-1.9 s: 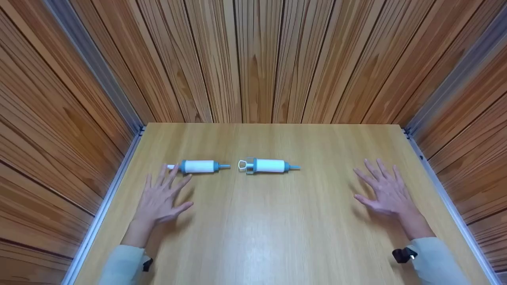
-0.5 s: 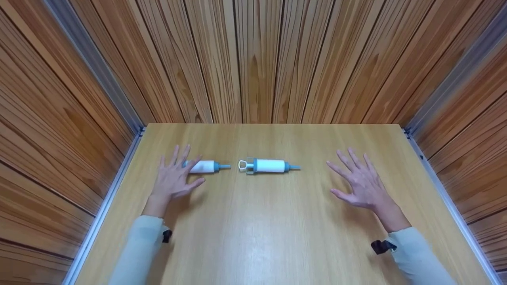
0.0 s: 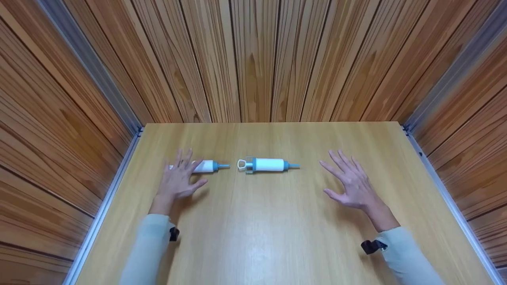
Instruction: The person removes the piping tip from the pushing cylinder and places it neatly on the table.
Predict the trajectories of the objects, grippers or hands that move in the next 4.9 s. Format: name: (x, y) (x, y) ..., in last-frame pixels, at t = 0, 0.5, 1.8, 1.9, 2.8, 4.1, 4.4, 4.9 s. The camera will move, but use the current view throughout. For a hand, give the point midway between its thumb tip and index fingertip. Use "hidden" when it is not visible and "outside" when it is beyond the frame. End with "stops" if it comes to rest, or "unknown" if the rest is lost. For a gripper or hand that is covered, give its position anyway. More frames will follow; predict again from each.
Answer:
white icing syringe cylinder with plunger: (200, 166) (200, 166) (197, 171) (196, 172) (195, 169) (218, 168) (224, 167) (234, 167)
blue piping tip: (220, 166) (220, 166) (218, 167) (218, 167) (217, 164) (241, 164) (247, 164) (257, 165)
left hand: (208, 170) (209, 172) (200, 172) (200, 172) (199, 170) (221, 169) (228, 168) (237, 168)
right hand: (326, 177) (323, 177) (326, 176) (325, 176) (318, 176) (311, 180) (307, 180) (299, 177)

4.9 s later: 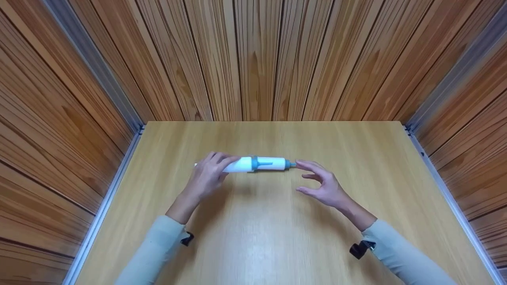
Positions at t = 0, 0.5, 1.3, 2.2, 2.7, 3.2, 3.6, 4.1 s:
white icing syringe cylinder with plunger: (235, 165) (245, 166) (258, 167) (267, 173) (269, 175) stops
blue piping tip: (259, 164) (269, 164) (282, 167) (293, 174) (296, 175) stops
left hand: (239, 166) (248, 166) (261, 168) (269, 177) (271, 179) stops
right hand: (301, 176) (295, 172) (287, 172) (291, 175) (293, 176) stops

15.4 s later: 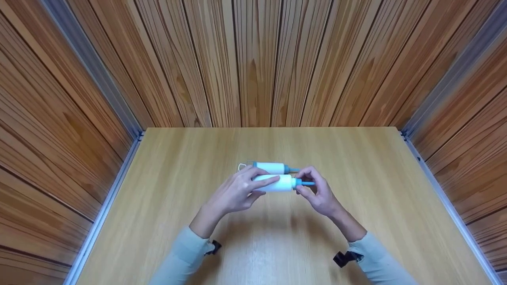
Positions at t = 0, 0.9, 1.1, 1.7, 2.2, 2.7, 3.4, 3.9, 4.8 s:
white icing syringe cylinder with plunger: (273, 184) (270, 182) (266, 181) (255, 180) (248, 180) (243, 183) (237, 191) (235, 194) (235, 195)
left hand: (275, 188) (272, 187) (269, 186) (258, 184) (252, 183) (246, 185) (239, 192) stops

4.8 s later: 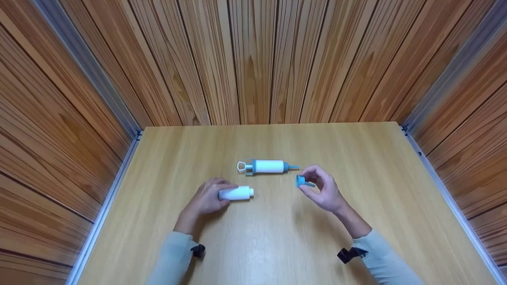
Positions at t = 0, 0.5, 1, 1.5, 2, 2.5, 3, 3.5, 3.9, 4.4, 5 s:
blue piping tip: (303, 182) (303, 180) (305, 178) (306, 176) (302, 178) (294, 179) (289, 180) (287, 182) (284, 183) stops
left hand: (238, 194) (238, 194) (240, 189) (249, 185) (259, 180) (267, 180) (272, 180) (278, 182) stops
right hand: (305, 182) (304, 179) (306, 178) (305, 177) (302, 178) (294, 180) (289, 180) (286, 182) (282, 183) (281, 185) (287, 180)

